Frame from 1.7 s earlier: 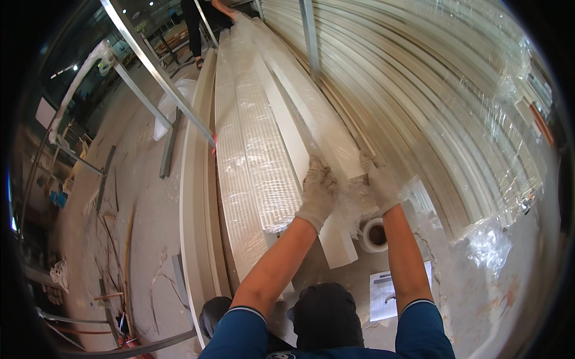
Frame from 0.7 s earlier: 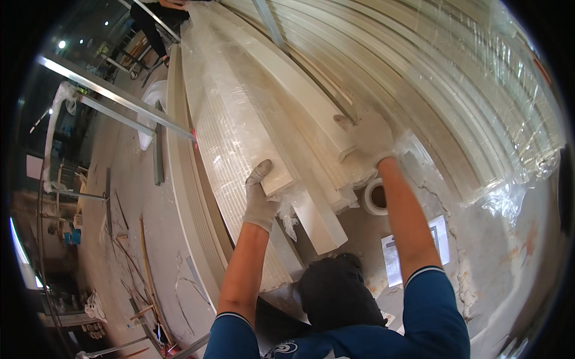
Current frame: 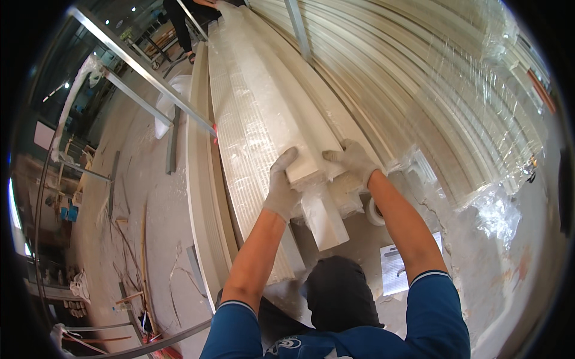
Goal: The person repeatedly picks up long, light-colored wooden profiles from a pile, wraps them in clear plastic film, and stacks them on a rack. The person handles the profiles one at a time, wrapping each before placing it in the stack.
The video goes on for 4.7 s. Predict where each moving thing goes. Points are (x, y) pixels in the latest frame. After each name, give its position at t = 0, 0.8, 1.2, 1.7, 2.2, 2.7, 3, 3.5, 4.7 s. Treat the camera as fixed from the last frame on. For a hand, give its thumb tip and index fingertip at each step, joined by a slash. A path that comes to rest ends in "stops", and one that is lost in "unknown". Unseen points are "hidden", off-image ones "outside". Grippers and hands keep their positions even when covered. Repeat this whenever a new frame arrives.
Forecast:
plastic-wrapped bundle of cream profiles: (265, 103) (249, 73) (226, 24) hidden hidden (37, 202) (81, 199) (176, 199) (203, 196)
narrow wrapped bundle of cream profiles: (296, 99) (243, 69) (132, 0) hidden hidden hidden hidden (126, 215) (194, 210)
left hand: (293, 149)/(301, 148) (248, 136)/(272, 127) (100, 156)/(131, 65) unknown
right hand: (324, 152)/(331, 148) (290, 130)/(281, 130) (149, 23)/(190, 36) unknown

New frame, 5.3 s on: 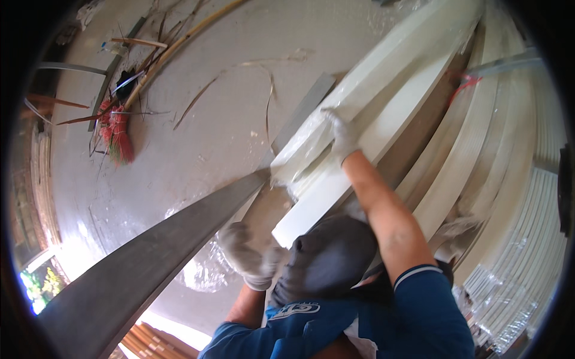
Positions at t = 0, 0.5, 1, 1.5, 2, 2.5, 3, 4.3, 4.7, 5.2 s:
plastic-wrapped bundle of cream profiles: (377, 72) (361, 91) (374, 58) (439, 57) stops
unwrapped long cream profiles: (536, 156) (536, 156) (536, 156) (536, 156) (536, 156) (484, 192) (493, 168) (498, 170) (486, 163) (489, 150)
left hand: (272, 236)/(231, 216) (198, 176)/(152, 167) (172, 148)/(143, 143) (164, 139)/(147, 134) (296, 156)/(250, 117) (462, 253)/(458, 234) (509, 262)/(491, 236) (478, 260)/(476, 242) (462, 249)/(460, 238) (456, 242)/(455, 236)
right hand: (322, 109)/(325, 109) (324, 110)/(326, 114) (309, 114)/(314, 113) (357, 107)/(359, 91) (489, 251)/(490, 245) (463, 259)/(457, 244) (495, 278)/(498, 254) (478, 249)/(472, 236) (472, 248)/(470, 235) (471, 246)/(465, 230)

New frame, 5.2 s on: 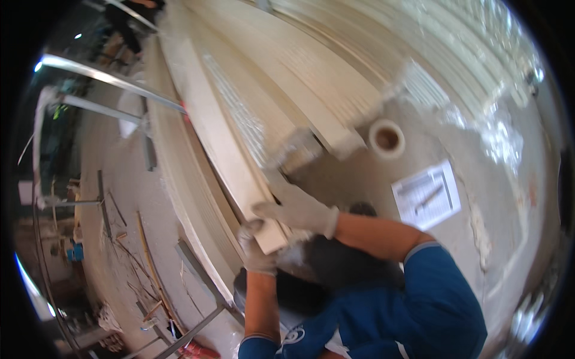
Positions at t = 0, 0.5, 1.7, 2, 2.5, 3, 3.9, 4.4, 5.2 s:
unwrapped long cream profiles: (214, 130) (192, 126) (208, 153) (207, 151) (200, 151) (189, 180) (208, 156) (207, 157) (201, 146)
left hand: (256, 224)/(266, 209) (266, 248)/(278, 209) (279, 255)/(261, 237) (286, 257)/(265, 246) (294, 272)/(272, 261) (285, 326)/(267, 304) (272, 261)/(266, 265) (256, 230)/(229, 223) (260, 219)/(243, 213)
right hand: (256, 208)/(259, 198) (262, 171)/(256, 154) (243, 236)/(247, 198) (242, 241)/(245, 199) (246, 249)/(244, 201) (208, 232)/(213, 181) (222, 201)/(236, 191) (374, 127)/(372, 127) (367, 128)/(359, 128)

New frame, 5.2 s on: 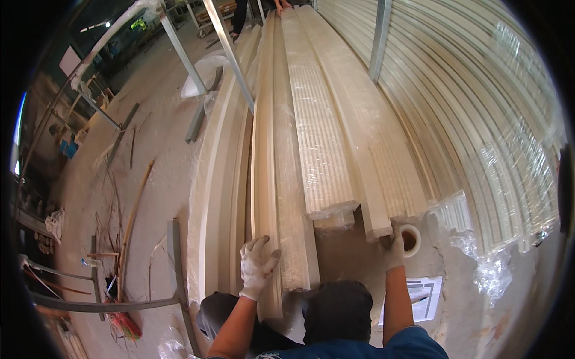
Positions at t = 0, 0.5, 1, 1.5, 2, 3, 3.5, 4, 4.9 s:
wide wrapped bundle of ribbed profiles: (373, 126) (373, 126) (373, 126) (373, 126) (382, 134) (389, 149) (380, 123) (363, 108) (318, 137)
left hand: (278, 253)/(266, 239) (278, 254)/(267, 239) (314, 227)/(305, 213) (304, 223)/(298, 213) (306, 228)/(306, 217) (350, 224)/(353, 226) (354, 195)/(341, 173) (379, 194)/(370, 176) (285, 214)/(299, 213)
right hand: (396, 224)/(390, 220) (395, 232)/(397, 227) (396, 180)/(412, 161) (404, 172)/(420, 152) (405, 214)/(408, 217) (430, 211)/(412, 200) (418, 194)/(416, 193) (432, 199)/(416, 191) (386, 214)/(388, 204)

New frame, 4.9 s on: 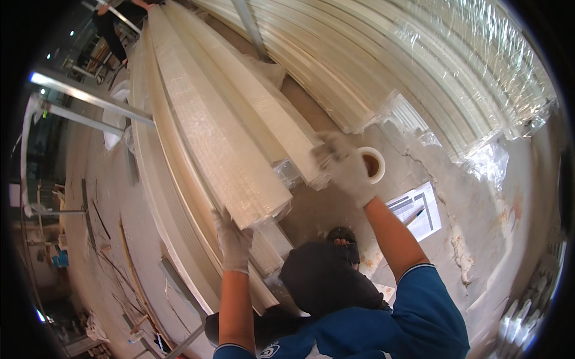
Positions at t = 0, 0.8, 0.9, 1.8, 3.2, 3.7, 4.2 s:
wide wrapped bundle of ribbed profiles: (211, 121) (201, 131) stops
wrapped stack of cream slats: (261, 99) (261, 99) (261, 99) (261, 99) (252, 91) (270, 112) (250, 83)
roll of clear plastic film: (368, 166) (364, 172) (368, 171) (428, 157) stops
left hand: (224, 211)/(240, 199) (308, 209)/(306, 201) (306, 214)/(304, 205) (297, 221)/(296, 208) (325, 181)/(305, 174) (329, 170)/(313, 168) (327, 165)/(296, 172)
right hand: (316, 159)/(318, 145) (351, 170)/(353, 158) (358, 170)/(360, 155) (434, 162)/(447, 155) (342, 139)/(337, 155) (326, 151)/(324, 156) (329, 146)/(309, 164)

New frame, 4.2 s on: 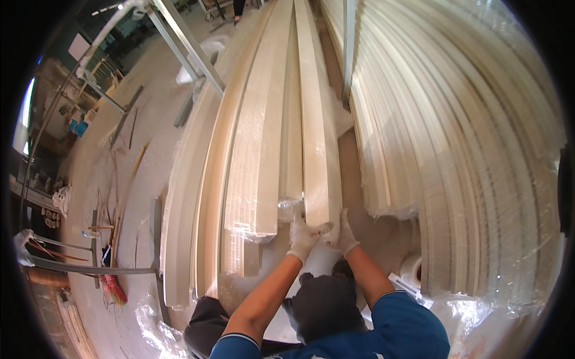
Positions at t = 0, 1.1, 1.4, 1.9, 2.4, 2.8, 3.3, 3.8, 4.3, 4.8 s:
wrapped stack of cream slats: (317, 117) (324, 116) (268, 133) (206, 158) (213, 161) (232, 161) (204, 160) (206, 166) (201, 168) (199, 172)
left hand: (332, 224)/(305, 212) (338, 246)/(328, 227) (231, 255)/(258, 243) (180, 251)/(196, 243) (186, 251)/(206, 243) (203, 251)/(226, 245) (177, 248)/(192, 239) (173, 258)/(185, 240) (169, 266)/(173, 234) (180, 260)/(169, 240)
right hand: (346, 210)/(321, 213) (380, 225)/(343, 224) (319, 243)/(300, 232) (217, 254)/(225, 251) (233, 253)/(239, 249) (255, 257)/(261, 250) (210, 250)/(225, 245) (218, 249)/(226, 240) (214, 249)/(210, 243) (210, 239)/(200, 239)

